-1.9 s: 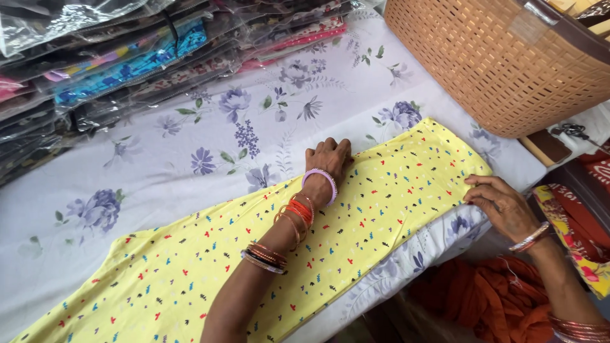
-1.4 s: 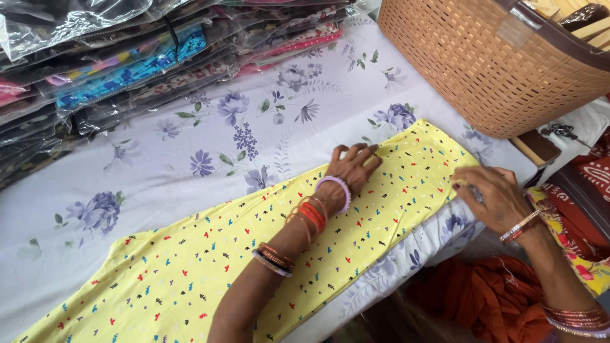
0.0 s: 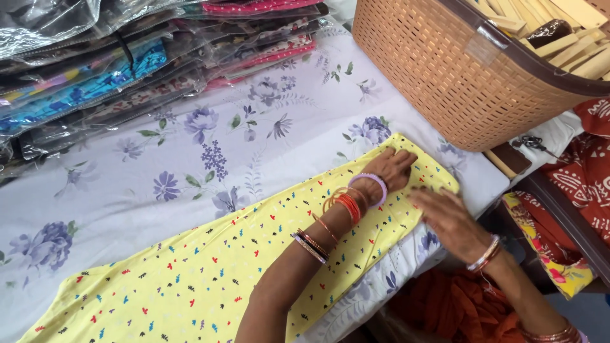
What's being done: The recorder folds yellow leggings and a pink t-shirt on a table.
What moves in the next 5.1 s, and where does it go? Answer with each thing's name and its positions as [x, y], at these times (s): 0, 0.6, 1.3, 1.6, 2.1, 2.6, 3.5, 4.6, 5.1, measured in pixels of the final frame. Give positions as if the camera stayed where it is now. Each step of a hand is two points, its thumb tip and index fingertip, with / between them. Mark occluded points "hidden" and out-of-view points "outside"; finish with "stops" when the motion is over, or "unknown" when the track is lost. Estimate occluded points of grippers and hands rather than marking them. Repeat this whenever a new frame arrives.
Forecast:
left hand: [396, 176]/[399, 167] [391, 159]/[401, 139] [356, 280]/[360, 236] [349, 231]/[342, 193] [355, 234]/[351, 195] [360, 235]/[332, 186] [344, 252]/[319, 195] [364, 278]/[371, 245] [380, 266]/[380, 238]
right hand: [424, 212]/[412, 196] [425, 233]/[411, 208] [390, 160]/[385, 138] [397, 144]/[392, 132] [393, 138]/[396, 133] [397, 134]/[401, 128] [391, 156]/[394, 128] [382, 228]/[379, 187] [461, 187]/[466, 175]

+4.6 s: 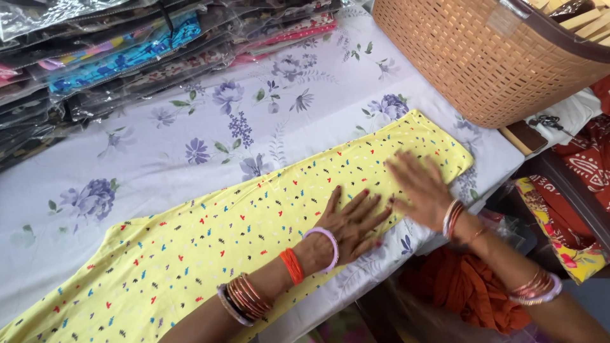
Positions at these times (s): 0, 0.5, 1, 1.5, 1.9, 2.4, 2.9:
left hand: [378, 242]/[384, 213] [393, 231]/[393, 208] [395, 244]/[399, 207] [386, 222]/[391, 206] [389, 219]/[396, 192] [391, 220]/[399, 191] [363, 214]/[356, 171]
right hand: [394, 200]/[392, 162] [469, 165]/[474, 155] [470, 161]/[476, 156] [452, 158]/[458, 134] [414, 124]/[418, 113] [413, 118]/[411, 108] [400, 136]/[397, 113]

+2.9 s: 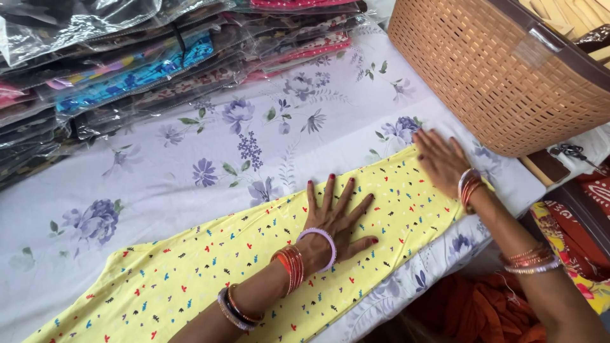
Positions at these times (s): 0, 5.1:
yellow patterned leggings: [255, 269] [216, 250]
left hand: [378, 241]/[371, 194] outside
right hand: [419, 157]/[416, 132] [450, 112]/[452, 111]

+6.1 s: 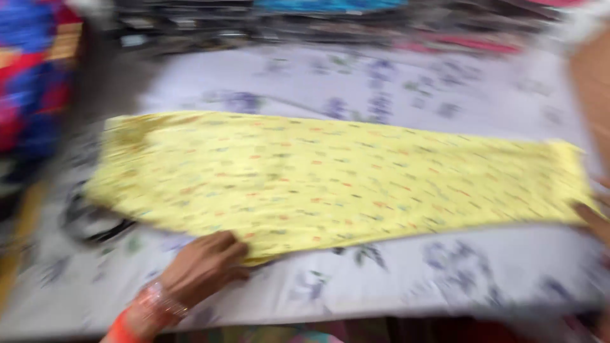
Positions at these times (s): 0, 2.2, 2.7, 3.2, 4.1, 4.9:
left hand: [243, 276]/[242, 253] [172, 145]/[160, 117] [157, 157]/[138, 125] [173, 169]/[160, 140] [196, 131]/[186, 105] [299, 250]/[304, 202]

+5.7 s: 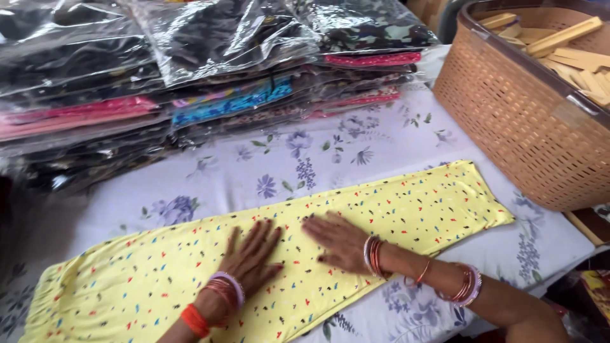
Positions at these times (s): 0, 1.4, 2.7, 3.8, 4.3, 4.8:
yellow patterned leggings: [272, 265] [288, 268] [288, 275] [279, 274] stops
left hand: [277, 262]/[274, 223] [59, 279]/[43, 254] unknown
right hand: [323, 255]/[311, 219] [478, 171]/[476, 160] [524, 220]/[515, 216] [470, 222]/[482, 192] [347, 258]/[341, 217] [449, 185]/[459, 159]

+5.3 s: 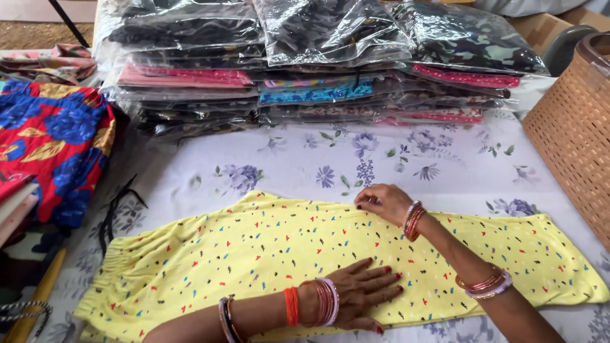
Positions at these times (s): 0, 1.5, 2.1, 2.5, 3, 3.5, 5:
left hand: [382, 331]/[401, 286] [382, 317]/[403, 288] [350, 309]/[364, 267] [353, 304]/[367, 268] [353, 305]/[365, 266] [352, 304]/[366, 266] [228, 206]/[224, 185]
right hand: [360, 205]/[360, 201] [326, 194]/[331, 192] [260, 188]/[266, 187] [254, 184]/[261, 181] [254, 190]/[255, 184] [254, 181]/[252, 182] [263, 295]/[249, 254]

